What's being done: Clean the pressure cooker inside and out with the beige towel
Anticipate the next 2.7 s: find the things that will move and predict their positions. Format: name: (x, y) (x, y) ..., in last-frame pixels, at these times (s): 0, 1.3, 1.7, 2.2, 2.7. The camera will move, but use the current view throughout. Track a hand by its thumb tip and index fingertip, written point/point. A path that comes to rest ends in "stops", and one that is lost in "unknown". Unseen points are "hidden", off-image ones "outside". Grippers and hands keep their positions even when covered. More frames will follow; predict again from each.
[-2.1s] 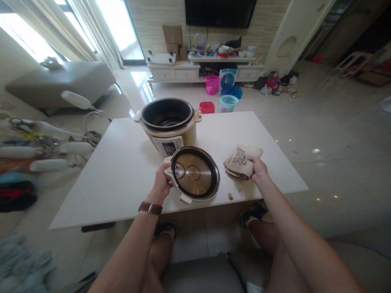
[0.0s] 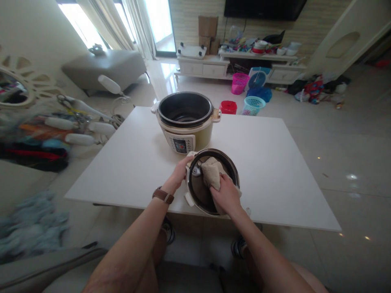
beige patterned towel: (214, 174) (235, 158) (208, 164) (213, 164) (213, 167)
right hand: (212, 185)/(213, 177) (231, 163)/(231, 160) (206, 176)/(204, 163) (210, 178)/(210, 164) (211, 179)/(208, 168)

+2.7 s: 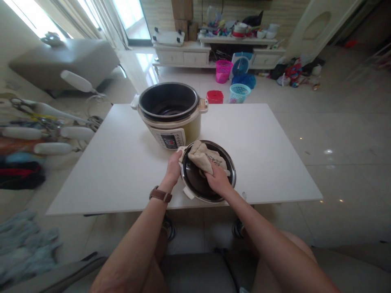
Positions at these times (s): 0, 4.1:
beige patterned towel: (206, 158) (224, 151)
right hand: (205, 170)/(201, 160) (223, 156)/(221, 150)

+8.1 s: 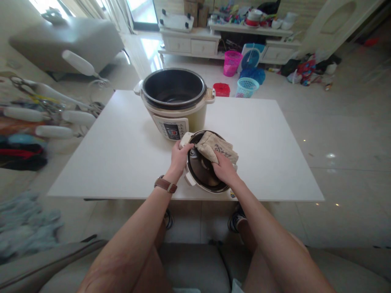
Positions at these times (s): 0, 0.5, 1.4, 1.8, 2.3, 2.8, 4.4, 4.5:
beige patterned towel: (216, 148) (214, 156) (213, 156) (213, 156) (220, 155) (224, 147) (230, 153) (240, 145)
right hand: (213, 162)/(208, 153) (216, 160)/(212, 153) (213, 161)/(210, 152) (213, 161)/(209, 152) (225, 153)/(221, 152) (228, 158)/(224, 150) (239, 150)/(230, 146) (244, 147)/(237, 141)

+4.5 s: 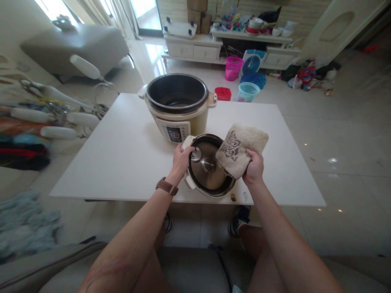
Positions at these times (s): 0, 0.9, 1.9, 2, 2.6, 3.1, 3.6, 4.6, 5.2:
beige patterned towel: (241, 149) (209, 163) (221, 158) (224, 154) (204, 166) (231, 154) (205, 172) (215, 145) (234, 144)
left hand: (193, 147)/(191, 143) (193, 146)/(192, 143) (193, 146)/(191, 144) (193, 145)/(191, 144) (191, 141)/(191, 144) (191, 141)/(191, 144) (190, 141)/(191, 144) (189, 141)/(191, 146) (185, 142)/(188, 147)
right hand: (245, 150)/(238, 144) (211, 163)/(208, 161) (225, 156)/(222, 153) (225, 156)/(223, 153) (210, 185)/(196, 178) (230, 158)/(230, 158) (213, 183)/(209, 183) (208, 153)/(205, 149) (234, 149)/(232, 145)

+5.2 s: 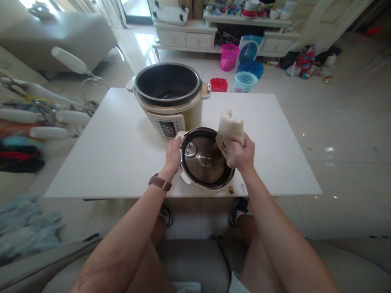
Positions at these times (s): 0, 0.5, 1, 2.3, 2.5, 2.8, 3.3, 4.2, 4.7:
beige patterned towel: (230, 137) (213, 156) (221, 149) (232, 143) (230, 143) (219, 148) (206, 148) (215, 147) (214, 156)
left hand: (179, 137)/(182, 142) (186, 139)/(187, 140) (187, 139)/(188, 140) unknown
right hand: (230, 142)/(228, 138) (217, 165)/(209, 155) (230, 147)/(225, 143) (246, 138)/(235, 135) (245, 138)/(233, 135) (234, 139)/(222, 134) (239, 138)/(237, 140) (237, 150)/(234, 146) (236, 150)/(234, 146)

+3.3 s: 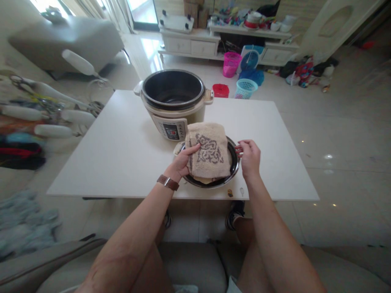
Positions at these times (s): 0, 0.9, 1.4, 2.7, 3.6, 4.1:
beige patterned towel: (208, 151) (216, 150) (215, 159) hidden (206, 147) (208, 144)
left hand: (200, 146)/(204, 145) (216, 162)/(228, 149) (219, 169)/(228, 166) unknown
right hand: (240, 143)/(238, 145) (237, 154)/(235, 150) (237, 154)/(235, 150) unknown

